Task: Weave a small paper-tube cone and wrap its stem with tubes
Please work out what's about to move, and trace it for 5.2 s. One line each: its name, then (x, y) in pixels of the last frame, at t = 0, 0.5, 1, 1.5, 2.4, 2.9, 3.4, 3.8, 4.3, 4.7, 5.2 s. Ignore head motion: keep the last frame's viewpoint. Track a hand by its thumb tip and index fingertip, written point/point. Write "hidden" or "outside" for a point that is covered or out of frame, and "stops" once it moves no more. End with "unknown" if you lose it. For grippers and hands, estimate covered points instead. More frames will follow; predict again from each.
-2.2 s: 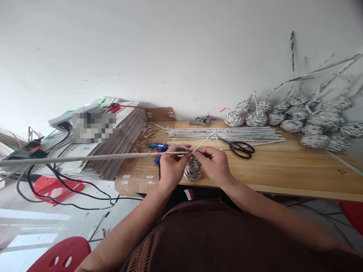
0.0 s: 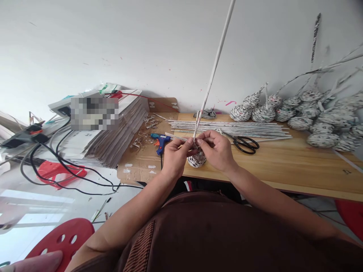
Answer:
woven paper-tube cone with long stem: (196, 156) (195, 155) (191, 161) (190, 158) (186, 161) (184, 163) (184, 166) (184, 167) (184, 166) (183, 170) (187, 151)
black scissors: (242, 143) (242, 143) (242, 143) (242, 143) (242, 143) (240, 141) (217, 160) (208, 155) (208, 155) (209, 162) (242, 145)
left hand: (196, 138)/(193, 143) (197, 139)/(195, 138) (202, 145)/(194, 141) (196, 139)/(192, 138) (188, 138)/(184, 139) (185, 139)/(180, 141) (186, 144)/(182, 144) (187, 142)/(184, 144) (187, 142)/(183, 145) (188, 142)/(184, 144) (190, 139)/(185, 139)
right hand: (196, 140)/(198, 142) (197, 138)/(199, 142) (197, 143)/(199, 142) (197, 144)/(193, 141) (220, 148)/(220, 145) (243, 146)/(246, 144) (215, 166)/(216, 154) (207, 161)/(211, 153) (207, 160)/(216, 154) (205, 169)/(211, 165) (243, 147)/(250, 147)

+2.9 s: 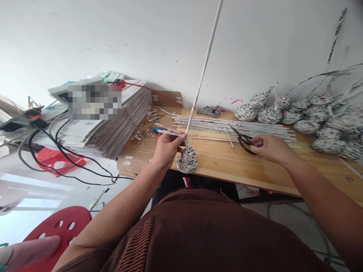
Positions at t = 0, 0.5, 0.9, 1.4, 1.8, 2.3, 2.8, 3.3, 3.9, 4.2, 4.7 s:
woven paper-tube cone with long stem: (187, 159) (186, 162) (187, 163) (186, 162) (186, 166) (191, 147) (197, 150) (195, 155) (202, 147) (201, 145) (198, 149)
black scissors: (244, 141) (221, 158) (212, 152) (211, 153) (212, 159) (246, 145) (257, 147) stops
left hand: (190, 134)/(184, 136) (191, 139)/(186, 139) (192, 138)/(188, 140) (191, 138)/(186, 141) (192, 137)/(187, 140) (195, 135)/(189, 135) (203, 138)/(198, 136) (199, 137)/(195, 135) (206, 135)/(200, 137) (205, 134)/(199, 139) (204, 138)/(199, 136)
right hand: (247, 146)/(250, 145) (218, 164)/(219, 152) (210, 158)/(215, 150) (210, 157)/(219, 152) (208, 166)/(214, 163) (247, 147)/(254, 147) (195, 141)/(195, 139) (197, 136)/(199, 140) (200, 135)/(202, 139) (200, 136)/(201, 140) (203, 134)/(202, 139)

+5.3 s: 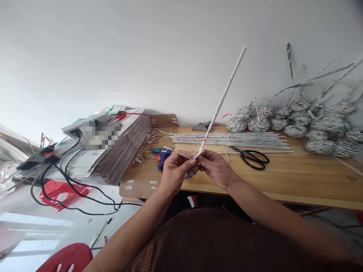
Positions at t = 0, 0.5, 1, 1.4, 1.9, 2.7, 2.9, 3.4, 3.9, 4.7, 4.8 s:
left hand: (196, 161)/(191, 158) (202, 167)/(196, 163) (201, 159)/(196, 158) (200, 160)/(195, 158) (195, 156)/(189, 156) (193, 157)/(188, 160) (192, 155)/(187, 157) (193, 156)/(189, 158) (194, 159)/(191, 159) (198, 162)/(191, 161) (198, 161)/(192, 162)
right hand: (197, 157)/(196, 159) (201, 160)/(203, 163) (201, 159)/(199, 161) (199, 156)/(199, 159) (196, 155)/(197, 156) (192, 156)/(194, 156) (193, 155)/(193, 157) (193, 157)/(194, 157) (193, 155)/(191, 156) (196, 159)/(195, 161) (196, 160)/(195, 162)

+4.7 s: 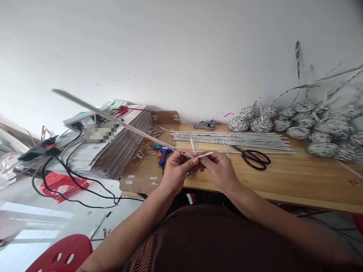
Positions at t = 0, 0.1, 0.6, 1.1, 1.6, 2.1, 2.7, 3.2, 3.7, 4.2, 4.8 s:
woven paper-tube cone with long stem: (192, 169) (191, 169) (191, 171) (194, 166) (197, 165) (199, 164) (204, 169) (201, 168) (197, 163) (197, 170) (196, 169)
left hand: (200, 159)/(193, 158) (200, 158)/(194, 159) (201, 160)/(197, 157) (200, 151)/(194, 154) (199, 151)/(195, 151) (201, 151)/(197, 153) (202, 153)/(201, 151) (198, 146)/(196, 149) (201, 148)/(199, 149) (203, 150)/(197, 153) (204, 155)/(198, 154)
right hand: (198, 156)/(197, 158) (198, 158)/(196, 159) (197, 155)/(200, 159) (199, 150)/(201, 151) (200, 153)/(199, 152) (201, 152)/(203, 151) (201, 149)/(201, 148) (201, 146)/(201, 148) (202, 146)/(203, 147) (201, 148)/(202, 148) (202, 148)/(200, 147)

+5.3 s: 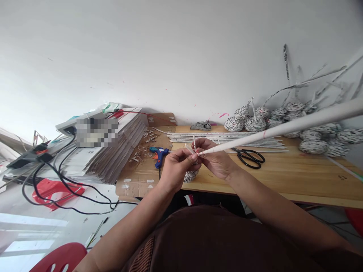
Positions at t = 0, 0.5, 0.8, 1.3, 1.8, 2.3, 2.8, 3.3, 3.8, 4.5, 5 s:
left hand: (200, 155)/(195, 159) (194, 152)/(190, 153) (192, 152)/(190, 152) (192, 151)/(189, 151) (191, 148)/(188, 154) (193, 148)/(190, 150) (195, 150)/(192, 150) (201, 162)/(197, 154) (195, 151)/(188, 152) (192, 151)/(188, 150) (193, 152)/(189, 154)
right hand: (196, 152)/(194, 146) (192, 155)/(194, 152) (194, 152)/(195, 153) (191, 153)/(194, 153) (192, 150)/(194, 154) (193, 147)/(192, 150) (195, 145)/(197, 149) (198, 156)/(196, 147) (192, 153)/(195, 151) stops

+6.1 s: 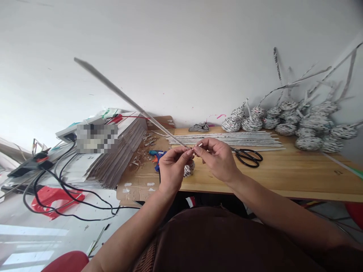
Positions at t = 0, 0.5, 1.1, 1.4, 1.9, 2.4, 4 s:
woven paper-tube cone with long stem: (188, 168) (188, 169) (185, 174) (144, 176) (118, 193) (124, 190) (131, 195)
blue hot glue gun: (158, 157) (158, 157) (158, 157) (158, 157) (150, 158) (156, 152) (108, 199)
left hand: (193, 151)/(189, 152) (194, 152)/(189, 152) (184, 153)/(182, 157) (125, 162)/(125, 164) (108, 174)/(106, 174) (116, 171)/(116, 174) (130, 184)/(129, 181)
right hand: (193, 148)/(196, 150) (191, 148)/(197, 150) (196, 149)/(194, 150) (194, 162)/(195, 165) (148, 162)/(161, 164) (160, 158)/(163, 156) (168, 196)/(171, 197)

